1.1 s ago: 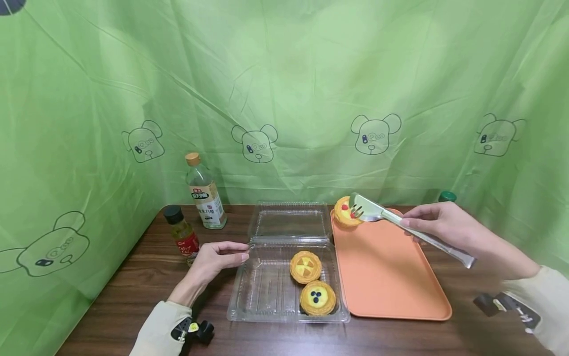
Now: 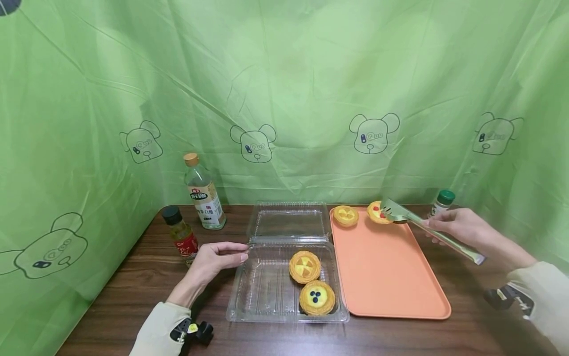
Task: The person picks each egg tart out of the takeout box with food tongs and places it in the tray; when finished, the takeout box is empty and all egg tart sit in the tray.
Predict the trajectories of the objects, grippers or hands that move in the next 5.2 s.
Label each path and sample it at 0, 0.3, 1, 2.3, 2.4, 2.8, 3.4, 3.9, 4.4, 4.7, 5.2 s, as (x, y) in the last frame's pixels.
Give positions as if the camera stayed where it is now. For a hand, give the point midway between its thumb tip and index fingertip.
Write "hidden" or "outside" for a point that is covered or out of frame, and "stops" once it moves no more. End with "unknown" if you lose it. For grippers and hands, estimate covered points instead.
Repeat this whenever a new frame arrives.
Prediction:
metal food tongs: (429, 228) (428, 231) (426, 232) (419, 229) (413, 231) (388, 246) (365, 258) (358, 265) (353, 264) (356, 265) (346, 269)
egg tart with yellow fruit: (305, 267) (305, 267) (305, 267) (305, 267) (305, 267) (305, 267) (305, 267) (302, 267) (298, 268) (298, 268) (293, 269)
right hand: (426, 227) (427, 230) (425, 232) (414, 225) (407, 226) (380, 244) (356, 260) (347, 270) (343, 269) (347, 268) (338, 272)

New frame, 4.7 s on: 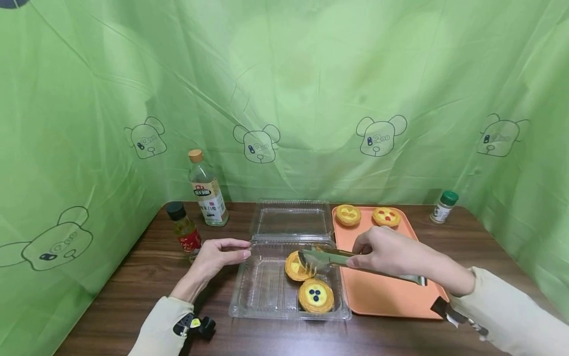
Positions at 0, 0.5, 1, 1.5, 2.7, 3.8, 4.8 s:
metal food tongs: (359, 264) (348, 268) (342, 269) (346, 267) (397, 246) (406, 250) (404, 249)
egg tart with yellow fruit: (300, 266) (295, 267) (292, 269) (295, 263) (340, 227) (356, 235) (354, 236)
right hand: (350, 267) (341, 271) (337, 271) (338, 269) (390, 242) (402, 248) (400, 249)

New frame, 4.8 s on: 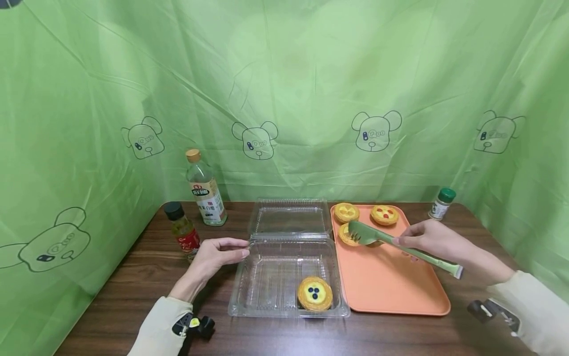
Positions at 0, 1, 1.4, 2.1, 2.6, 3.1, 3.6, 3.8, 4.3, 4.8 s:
metal food tongs: (402, 246) (400, 245) (377, 259) (359, 263) (351, 260) (351, 262) (353, 266) (355, 267) (361, 262) (374, 252)
egg tart with blueberries: (315, 294) (315, 294) (315, 294) (315, 294) (315, 294) (315, 294) (313, 295) (314, 295) (314, 287) (324, 267)
right hand: (398, 246) (395, 242) (372, 259) (352, 267) (349, 265) (349, 267) (349, 272) (351, 272) (355, 266) (370, 253)

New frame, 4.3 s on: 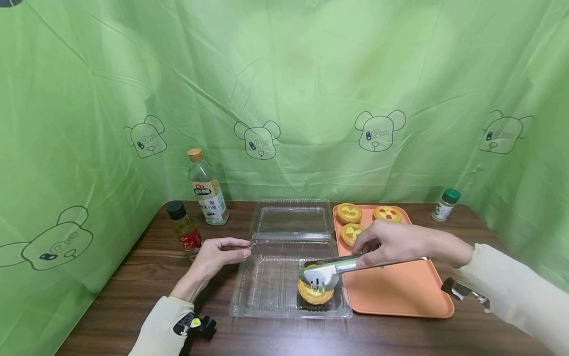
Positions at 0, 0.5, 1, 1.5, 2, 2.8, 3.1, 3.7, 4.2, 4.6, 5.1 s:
metal food tongs: (364, 263) (376, 253) (401, 244) (424, 242) (444, 242) (446, 248) (445, 248) (457, 250) (483, 251) (490, 255) (489, 255)
egg tart with blueberries: (316, 288) (326, 268) (346, 250) (368, 239) (389, 233) (394, 238) stops
right hand: (358, 267) (373, 254) (397, 242) (422, 239) (443, 236) (444, 245) (444, 244) (455, 245) (486, 248) (494, 255) (495, 253)

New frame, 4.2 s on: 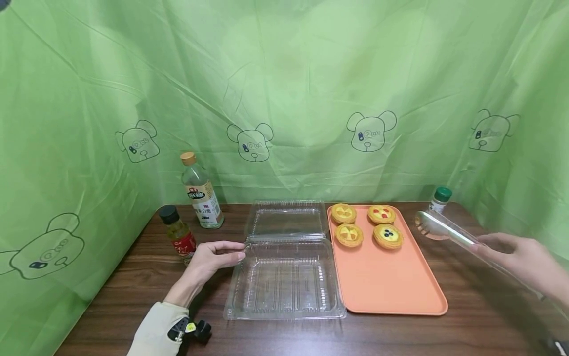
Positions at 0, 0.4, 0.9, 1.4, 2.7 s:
metal food tongs: (475, 247) (481, 251) (480, 251) (473, 252) (473, 262)
right hand: (477, 245) (486, 252) (486, 249) (478, 251) (475, 258)

